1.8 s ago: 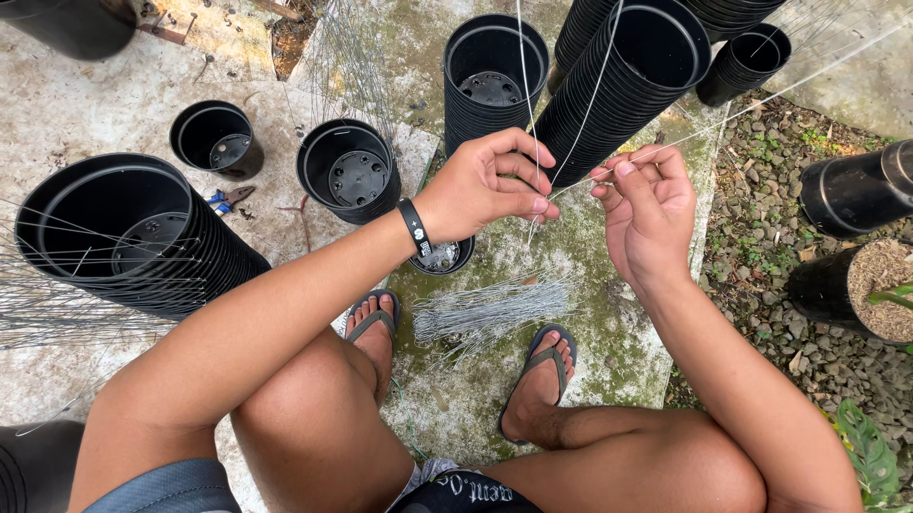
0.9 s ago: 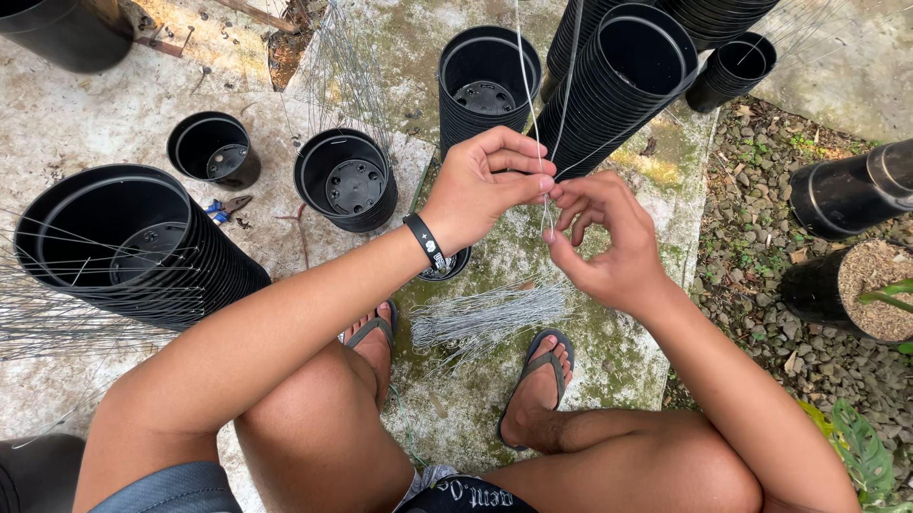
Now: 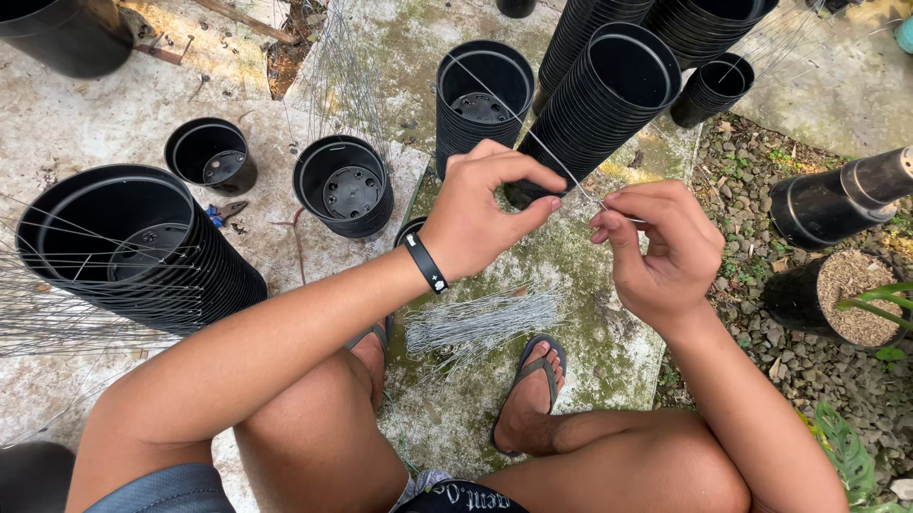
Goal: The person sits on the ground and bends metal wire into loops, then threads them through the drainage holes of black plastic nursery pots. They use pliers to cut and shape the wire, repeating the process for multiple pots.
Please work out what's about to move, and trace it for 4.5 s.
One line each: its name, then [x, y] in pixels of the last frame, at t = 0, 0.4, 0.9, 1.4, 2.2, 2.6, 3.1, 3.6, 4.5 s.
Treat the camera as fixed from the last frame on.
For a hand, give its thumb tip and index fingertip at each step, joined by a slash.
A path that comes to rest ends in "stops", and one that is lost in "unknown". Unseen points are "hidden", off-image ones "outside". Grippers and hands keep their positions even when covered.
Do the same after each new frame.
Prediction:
looped wire hanger: [588, 197] [572, 209] [563, 213] [525, 184] [478, 102] [490, 121] [559, 177] [571, 206] [555, 189]
left hand: [555, 207]/[561, 183] [557, 216]/[561, 205] [550, 220]/[554, 211] [530, 183]/[534, 177] [445, 106]/[472, 109] [477, 136]/[496, 125] [541, 186]/[561, 182] [554, 214]/[570, 196] [543, 199]/[553, 187]
right hand: [606, 212]/[608, 202] [589, 212]/[587, 206] [580, 215]/[574, 214] [565, 229]/[570, 180] [589, 233]/[578, 227] [584, 232]/[577, 218] [589, 228]/[591, 202] [577, 227]/[575, 203] [540, 234]/[544, 221]

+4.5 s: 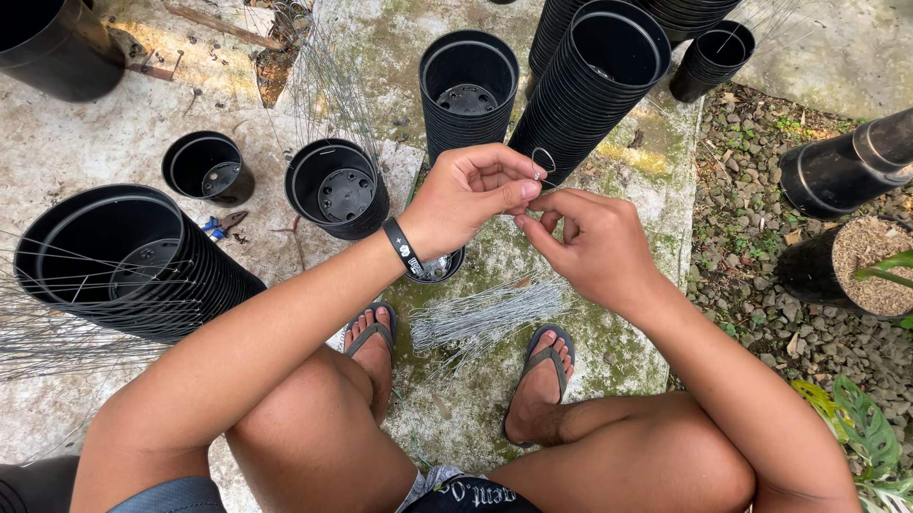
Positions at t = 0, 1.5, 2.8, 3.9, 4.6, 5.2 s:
looped wire hanger: [538, 178] [524, 194] [513, 176] [510, 183] [545, 218] [550, 199]
left hand: [527, 189]/[536, 175] [519, 214]/[530, 199] [511, 199]/[523, 180] [510, 199]/[521, 178] [540, 236]/[547, 173] [551, 219]/[527, 183]
right hand: [525, 224]/[528, 211] [521, 252]/[505, 251] [519, 232]/[511, 245] [536, 228]/[532, 222] [551, 226]/[542, 210] [551, 205]/[559, 210]

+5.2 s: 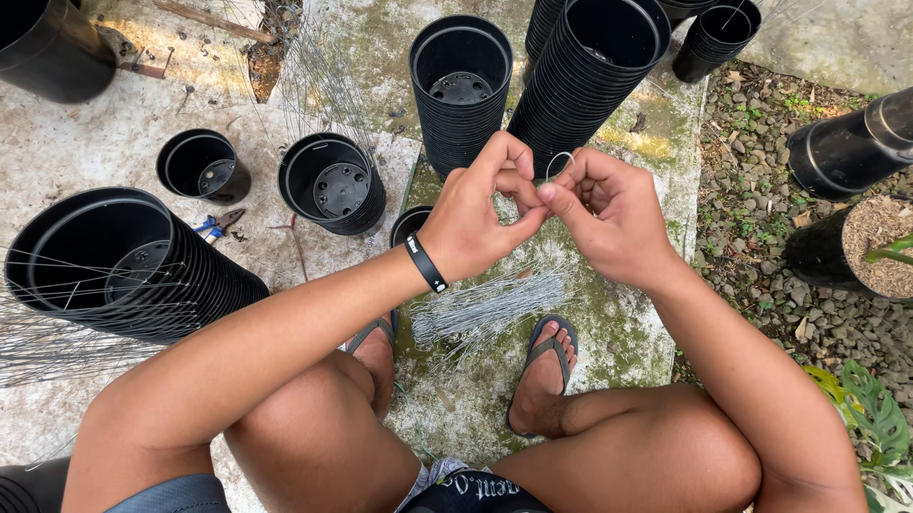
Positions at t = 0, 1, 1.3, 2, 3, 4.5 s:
looped wire hanger: [546, 185] [540, 172] [517, 146] [507, 138] [486, 123] [565, 131]
left hand: [547, 206]/[521, 170] [533, 187]/[522, 146] [512, 156]/[500, 117] [502, 145]/[492, 106] [475, 118]/[467, 95] [524, 169]/[519, 164]
right hand: [548, 192]/[556, 197] [549, 186]/[541, 173] [523, 210]/[513, 195] [528, 199]/[520, 188] [526, 201]/[514, 186] [606, 157]/[596, 180]

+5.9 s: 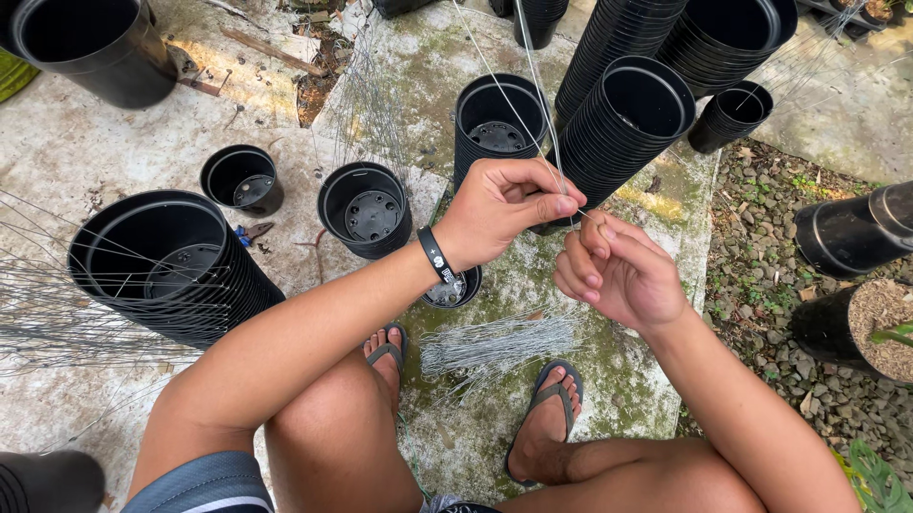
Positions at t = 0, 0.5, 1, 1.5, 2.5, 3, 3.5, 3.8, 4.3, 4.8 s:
looped wire hanger: [556, 160] [542, 144] [541, 149] [547, 154] [519, 132] [446, 106] [432, 110] [421, 102] [415, 99] [403, 96]
left hand: [565, 203]/[565, 200] [556, 173]/[554, 178] [545, 173]/[552, 170] [562, 205]/[567, 202] [521, 137]/[522, 140] [435, 95]/[437, 98] [398, 84]/[402, 86] [392, 77]/[398, 80] [384, 74]/[394, 75] [369, 76]/[375, 69]
right hand: [608, 225]/[608, 255] [595, 216]/[592, 243] [596, 218]/[595, 244] [607, 223]/[614, 253] [605, 229]/[606, 254] [619, 260]/[625, 285] [623, 271]/[624, 295] [623, 275]/[621, 291] [616, 275]/[617, 285] [588, 284]/[589, 287]

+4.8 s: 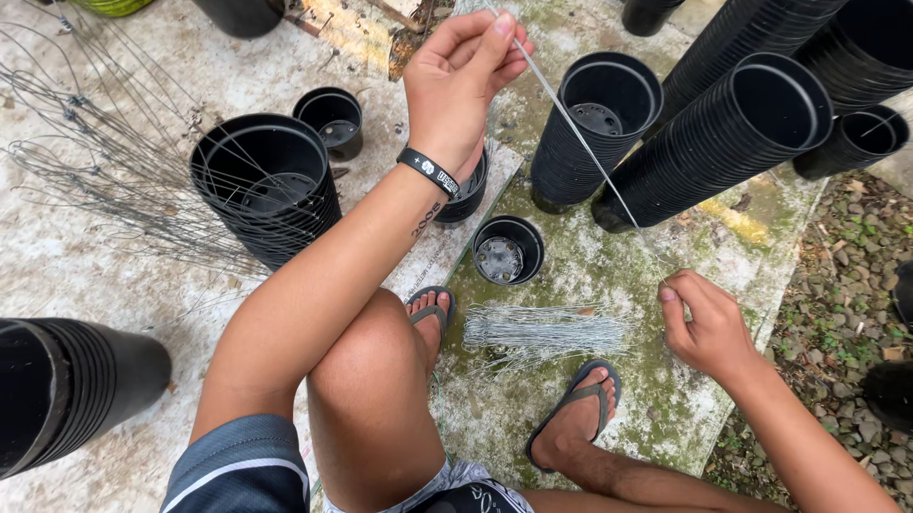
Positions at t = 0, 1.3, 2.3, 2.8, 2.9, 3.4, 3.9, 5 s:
looped wire hanger: [525, 57] [227, 186] [234, 149] [476, 163] [479, 171] [447, 258] [445, 262] [437, 276]
blue and white pliers: hidden [320, 159] [426, 266] [478, 281] [479, 281] [465, 279] [467, 287] [459, 286]
left hand: [497, 29]/[503, 24] [455, 283]/[467, 282] [456, 220]/[461, 219] [473, 174]/[472, 174] [482, 181]/[480, 182] [451, 252]/[449, 253] [459, 259]/[456, 259] [450, 275]/[450, 273]
right hand: [666, 291]/[665, 294] [324, 201]/[322, 170] [437, 257]/[434, 247] [470, 286]/[458, 272] [472, 279]/[457, 273] [459, 270]/[452, 266] [449, 294]/[448, 287] [451, 298]/[451, 291]

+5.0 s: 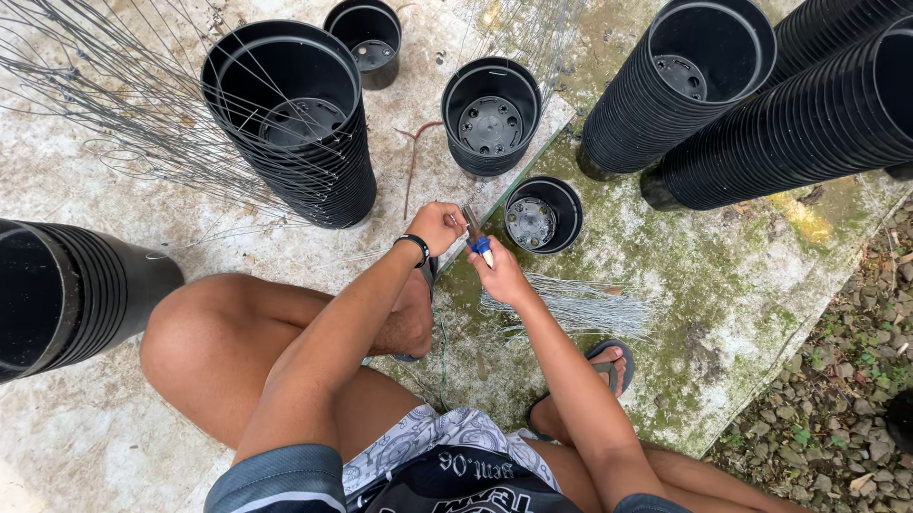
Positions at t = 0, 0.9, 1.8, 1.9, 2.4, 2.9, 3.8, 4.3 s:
looped wire hanger: [456, 225] [457, 229] [501, 228] [526, 228] [524, 164] [551, 136] [558, 141] [556, 144]
blue and white pliers: [479, 242] [477, 249] [467, 262] [466, 263] [459, 271] [475, 247] stops
left hand: [471, 226]/[470, 224] [469, 233]/[468, 230] [512, 231]/[512, 228] [543, 232]/[543, 230] [665, 214]/[665, 210] [697, 181]/[698, 180] [681, 183]/[685, 179] [677, 182]/[683, 182]
right hand: [468, 251]/[469, 244] [461, 249]/[471, 259] [449, 264]/[457, 247] [443, 256]/[448, 236] [438, 254]/[436, 244] [742, 196]/[730, 178] [714, 196]/[723, 188] [718, 198]/[727, 192]

